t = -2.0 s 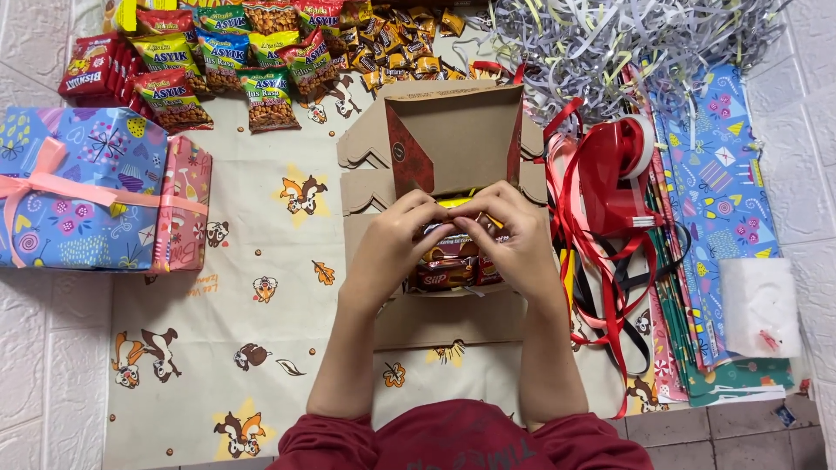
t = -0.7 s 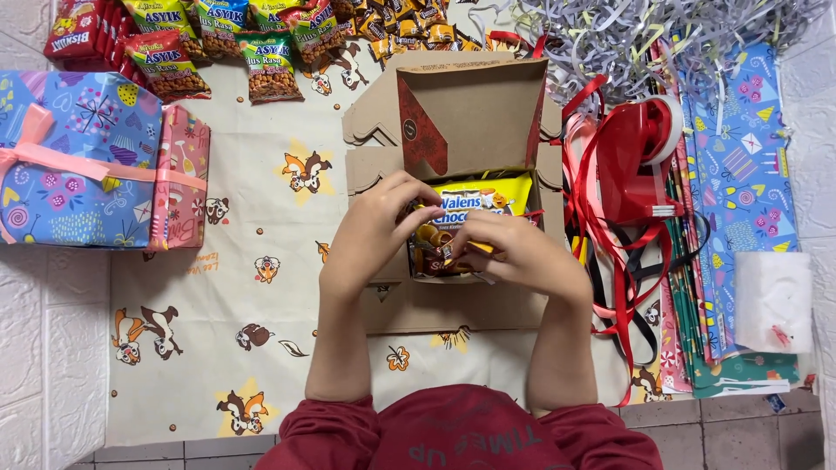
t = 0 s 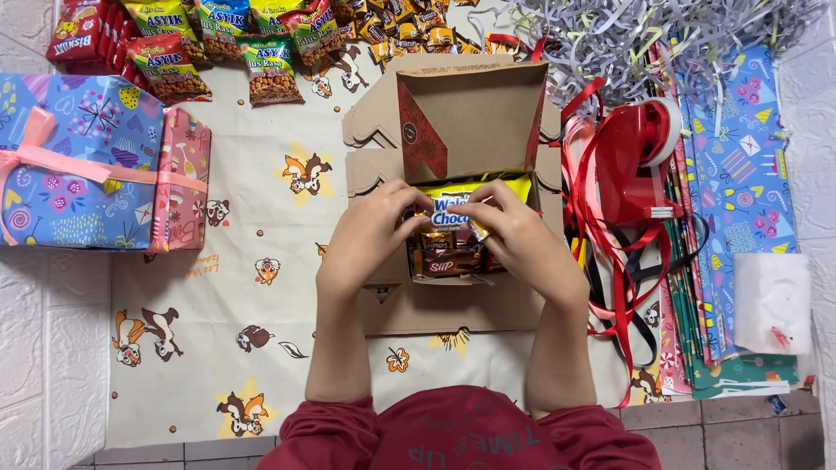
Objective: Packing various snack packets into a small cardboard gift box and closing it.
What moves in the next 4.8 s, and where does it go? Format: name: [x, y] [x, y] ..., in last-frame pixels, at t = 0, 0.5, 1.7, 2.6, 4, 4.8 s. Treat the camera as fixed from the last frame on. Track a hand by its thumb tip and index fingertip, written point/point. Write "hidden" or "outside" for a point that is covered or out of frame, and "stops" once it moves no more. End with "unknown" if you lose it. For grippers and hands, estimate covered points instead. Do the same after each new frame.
small brown and gold candy packet: [438, 242] [438, 241] [442, 235] [435, 221] stops
left hand: [426, 220]/[428, 210] [427, 202]/[440, 181] [459, 262]/[466, 176] [416, 219]/[418, 206] [407, 191]/[401, 189] [421, 170]/[427, 158]
right hand: [470, 228]/[456, 218] [459, 243]/[455, 197] [448, 237]/[446, 224] [444, 216]/[441, 211] [455, 239]/[446, 209] [548, 169]/[539, 145]

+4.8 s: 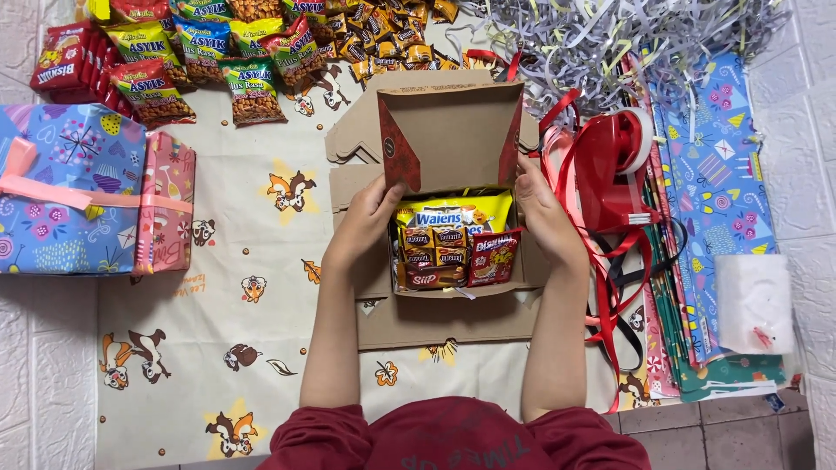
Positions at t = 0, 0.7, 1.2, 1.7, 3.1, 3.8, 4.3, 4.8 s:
left hand: [402, 183]/[409, 171] [380, 188]/[375, 147] [378, 181]/[382, 144] [375, 178]/[373, 146] [408, 199]/[379, 140] [397, 234]/[399, 166] [396, 238]/[400, 170] [395, 242]/[406, 174]
right hand: [525, 179]/[517, 155] [516, 188]/[523, 151] [498, 229]/[509, 171] [504, 215]/[523, 157] [518, 189]/[539, 149] [526, 222]/[535, 202] stops

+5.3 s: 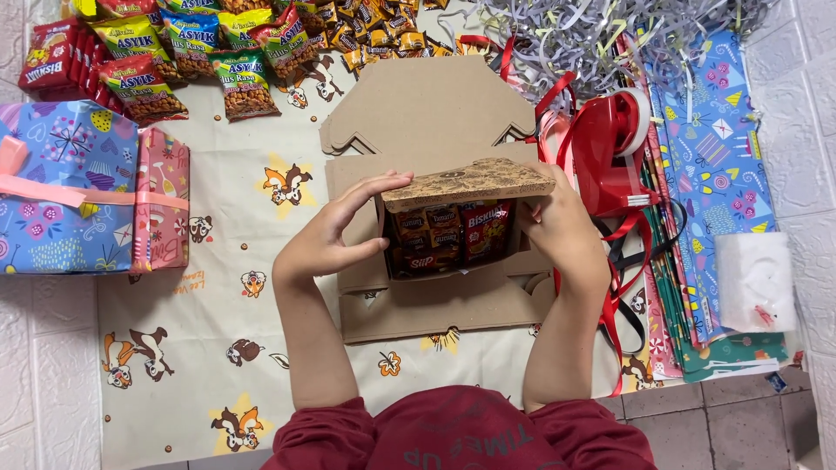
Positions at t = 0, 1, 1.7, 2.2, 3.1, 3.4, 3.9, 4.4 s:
left hand: [388, 241]/[408, 180] [389, 244]/[404, 178] [384, 222]/[386, 166] [384, 231]/[360, 184] [378, 223]/[369, 174] [380, 225]/[395, 198] [392, 239]/[398, 205] [390, 246]/[399, 213]
right hand: [522, 211]/[520, 167] [540, 196]/[543, 161] [499, 212]/[510, 201] [398, 226]/[408, 220] [384, 251]/[401, 249] [469, 255]/[466, 253] [513, 205]/[496, 182] [515, 240]/[527, 168]

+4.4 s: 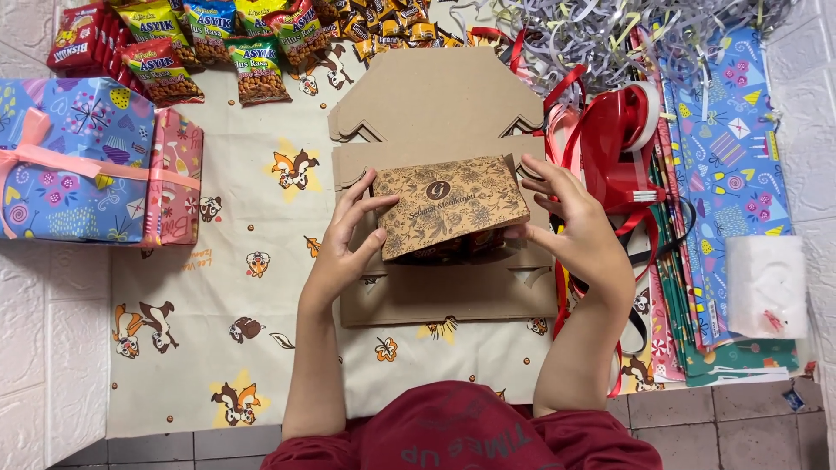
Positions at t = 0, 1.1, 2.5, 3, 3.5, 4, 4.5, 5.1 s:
left hand: [386, 232]/[396, 200] [423, 239]/[428, 204] [431, 247]/[433, 205] [431, 247]/[434, 207] [432, 252]/[434, 213] [432, 256]/[434, 216] [431, 285]/[435, 224] [418, 261]/[386, 187]
right hand: [510, 230]/[524, 158] [521, 206]/[518, 163] [525, 210]/[531, 150] [517, 208]/[517, 187] [513, 205]/[517, 193] [532, 217]/[507, 187] [521, 237]/[505, 203] [502, 246]/[504, 209]

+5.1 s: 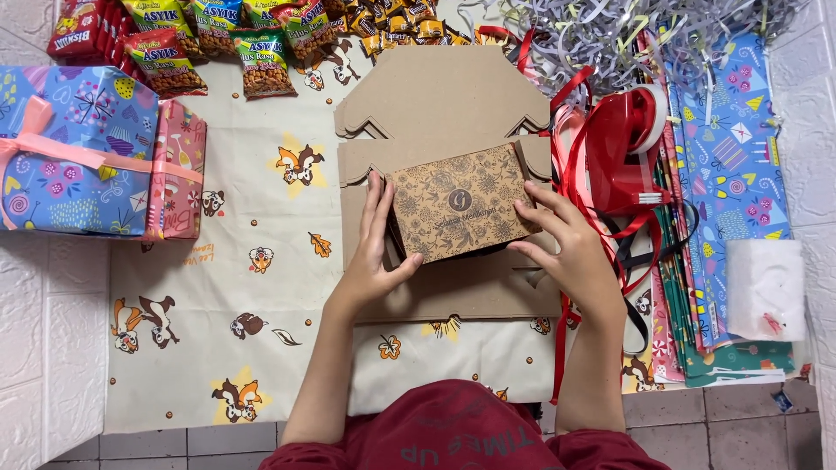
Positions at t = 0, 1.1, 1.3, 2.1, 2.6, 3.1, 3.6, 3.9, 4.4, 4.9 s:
left hand: [425, 257]/[394, 183] [415, 238]/[444, 227] [414, 234]/[444, 228] [443, 245]/[436, 220] [442, 243]/[436, 219] [442, 242]/[435, 218] [436, 243]/[434, 217] [385, 180]/[374, 148] [419, 182]/[393, 140] [418, 181]/[412, 143]
right hand: [509, 244]/[512, 206] [483, 249]/[485, 213] [483, 246]/[485, 212] [513, 224]/[505, 200] [518, 147]/[510, 135] [533, 154]/[524, 132] [529, 156]/[527, 130] [508, 169]/[526, 128] [502, 181]/[515, 138] [452, 240]/[441, 219]

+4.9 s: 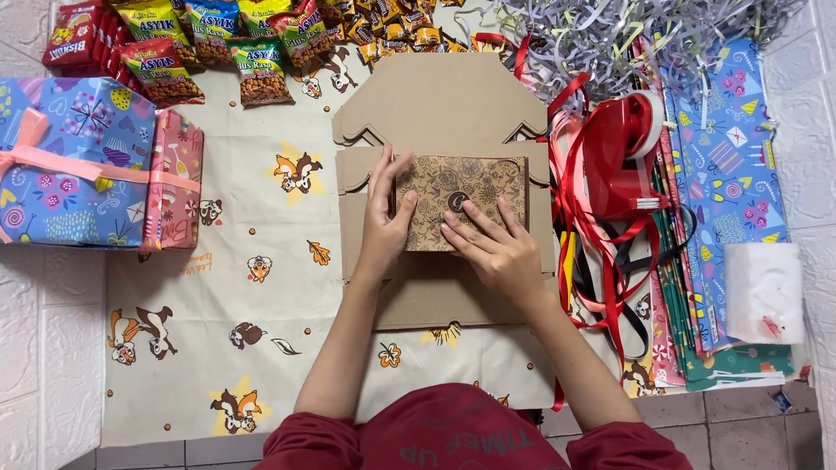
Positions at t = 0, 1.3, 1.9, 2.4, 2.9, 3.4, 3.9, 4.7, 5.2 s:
left hand: [414, 190]/[409, 152] [425, 252]/[432, 237] [455, 185]/[461, 143] [444, 175]/[451, 130] [415, 166]/[413, 135] [408, 166]/[410, 140] [412, 173]/[423, 160] [454, 243]/[461, 232] [405, 194]/[367, 146]
right hand: [449, 249]/[438, 228] [499, 248]/[495, 238] [461, 186]/[467, 148] [489, 173]/[491, 141] [504, 171]/[515, 133] [501, 198]/[533, 132] [489, 244]/[526, 158] [480, 243]/[474, 218] [468, 233]/[463, 214]

